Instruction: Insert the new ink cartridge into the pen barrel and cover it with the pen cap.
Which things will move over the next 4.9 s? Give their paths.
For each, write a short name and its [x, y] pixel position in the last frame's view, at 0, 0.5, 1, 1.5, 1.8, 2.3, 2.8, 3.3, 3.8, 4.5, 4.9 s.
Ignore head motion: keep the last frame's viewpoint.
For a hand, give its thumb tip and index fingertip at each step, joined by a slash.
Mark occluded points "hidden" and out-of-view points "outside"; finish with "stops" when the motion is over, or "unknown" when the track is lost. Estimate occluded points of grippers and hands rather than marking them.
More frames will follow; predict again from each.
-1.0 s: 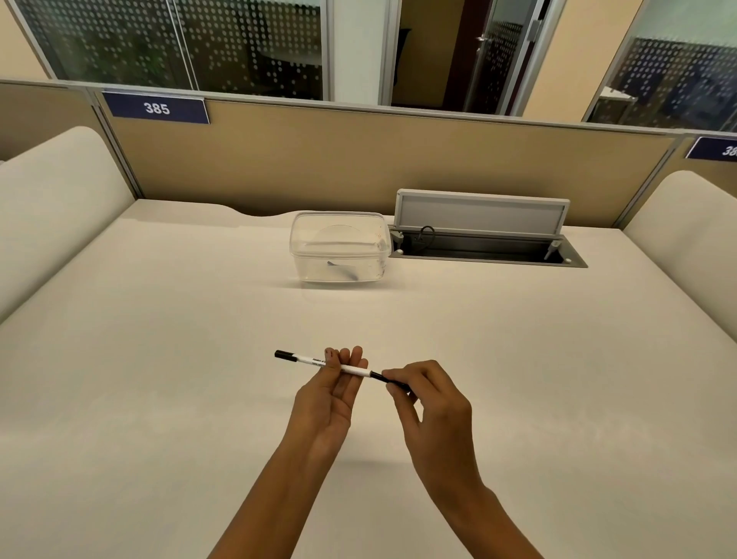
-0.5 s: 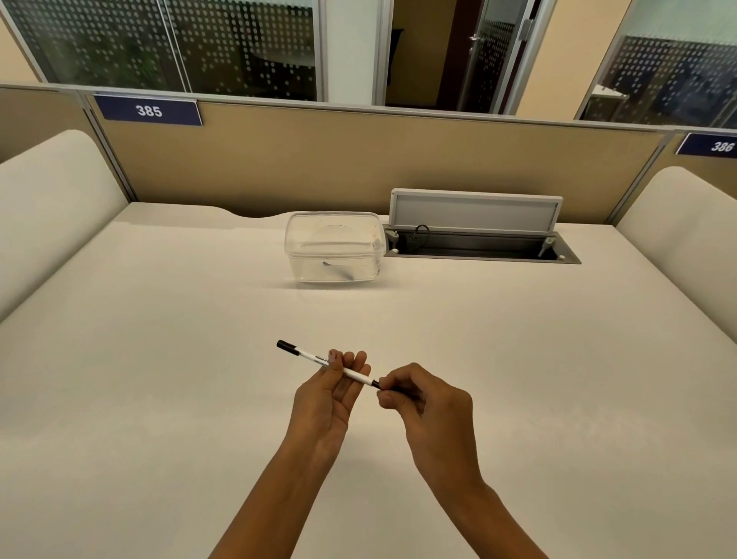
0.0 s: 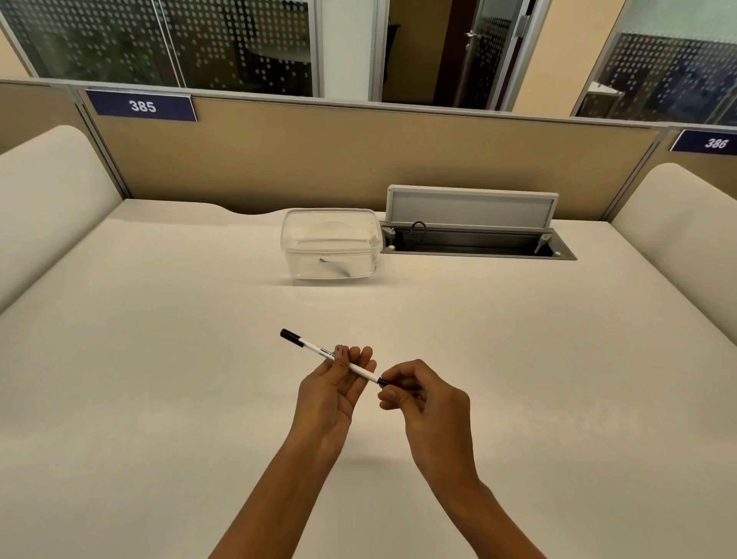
white pen with black cap: [341, 362] [343, 357] [344, 353] [348, 352] [342, 343] [347, 339] [345, 332] [354, 335] [349, 328] [348, 336] [350, 340]
left hand: [344, 348]/[356, 351] [347, 348]/[357, 351] [351, 344]/[362, 347] [355, 344]/[367, 348] [350, 335]/[362, 340] [357, 338]/[368, 342] [355, 329]/[365, 331] [359, 332]/[369, 337] [356, 325]/[368, 329] [354, 330]/[368, 335] [354, 337]/[365, 343]
right hand: [386, 388]/[384, 380] [388, 391]/[384, 385] [394, 380]/[391, 382] [401, 375]/[382, 397] [392, 362]/[384, 387] [390, 377]/[381, 396] [389, 363]/[387, 387] [387, 376]/[394, 390] [389, 364]/[384, 392] [384, 370]/[378, 390] [382, 373]/[376, 400]

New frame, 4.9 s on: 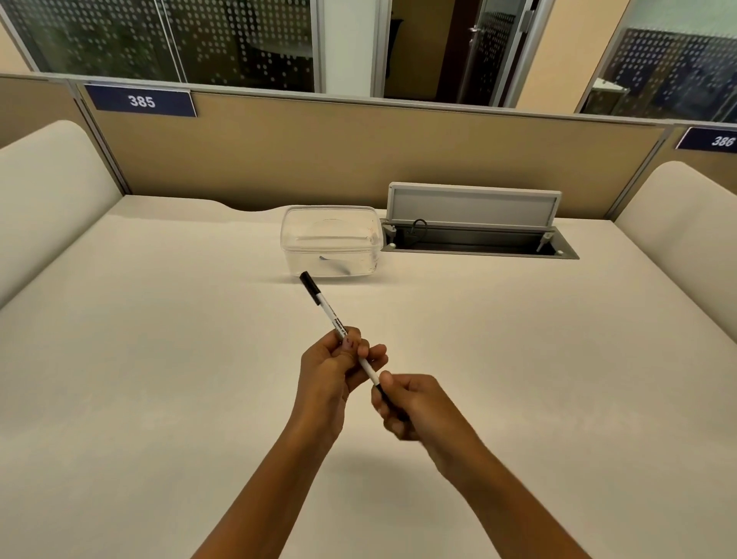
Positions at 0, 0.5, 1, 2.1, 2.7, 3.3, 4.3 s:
white pen with black cap: [349, 340] [352, 338] [343, 342] [361, 336] [364, 346] [389, 329] [415, 389]
left hand: [353, 336]/[363, 343] [358, 339]/[361, 347] [346, 339]/[359, 340] [365, 335]/[372, 339] [369, 346]/[377, 350] [377, 333]/[380, 318] [344, 397]/[309, 375]
right hand: [381, 373]/[374, 401] [383, 387]/[390, 395] [376, 374]/[377, 402] [385, 380]/[384, 400] [389, 409]/[386, 409] [403, 364]/[402, 366] [410, 432]/[421, 438]

